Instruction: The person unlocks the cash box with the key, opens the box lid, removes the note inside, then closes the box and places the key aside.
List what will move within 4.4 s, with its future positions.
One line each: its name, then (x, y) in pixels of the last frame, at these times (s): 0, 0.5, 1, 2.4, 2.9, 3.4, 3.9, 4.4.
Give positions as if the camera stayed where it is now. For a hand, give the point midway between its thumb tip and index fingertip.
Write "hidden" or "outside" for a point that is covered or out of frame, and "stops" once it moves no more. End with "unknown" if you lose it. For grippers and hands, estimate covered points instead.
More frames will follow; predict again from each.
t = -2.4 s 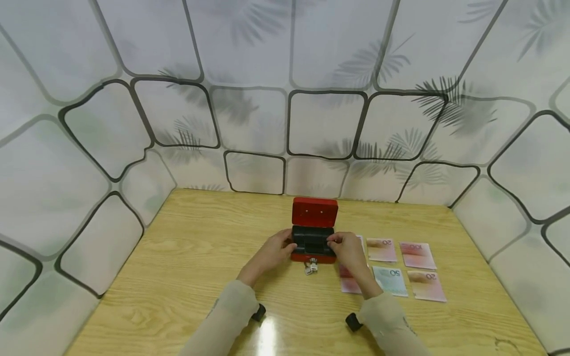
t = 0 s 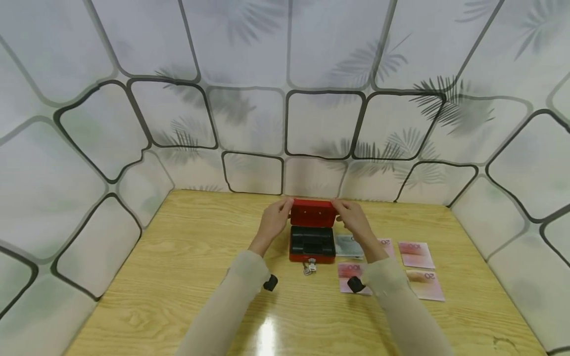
red cash box with hinged lid: (313, 225) (312, 227) (312, 230) (312, 239) stops
left hand: (294, 199) (295, 206) (296, 214) (295, 237) stops
right hand: (330, 201) (331, 211) (330, 217) (330, 241) stops

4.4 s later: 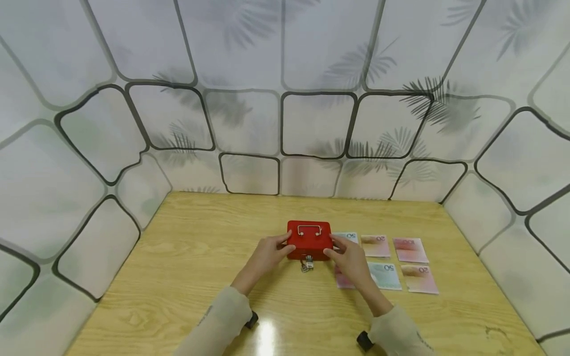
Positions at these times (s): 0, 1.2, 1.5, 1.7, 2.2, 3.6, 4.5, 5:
right hand: (327, 242) (312, 267) stops

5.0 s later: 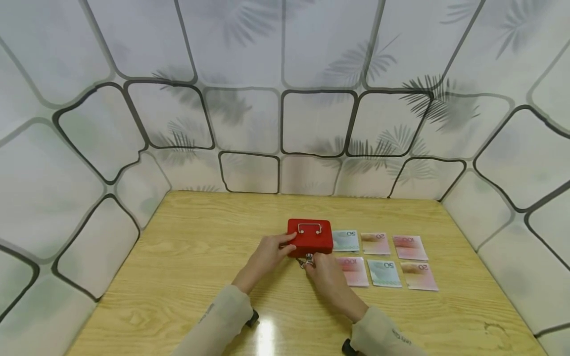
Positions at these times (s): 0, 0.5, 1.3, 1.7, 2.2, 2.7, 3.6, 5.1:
bunch of small silver keys: (306, 263) (307, 262) (307, 261) (308, 260) (308, 260) (308, 261) (308, 272) (305, 303)
right hand: (309, 268) (308, 269) (310, 267) (311, 264) (312, 265) (313, 267) (308, 275) (309, 299)

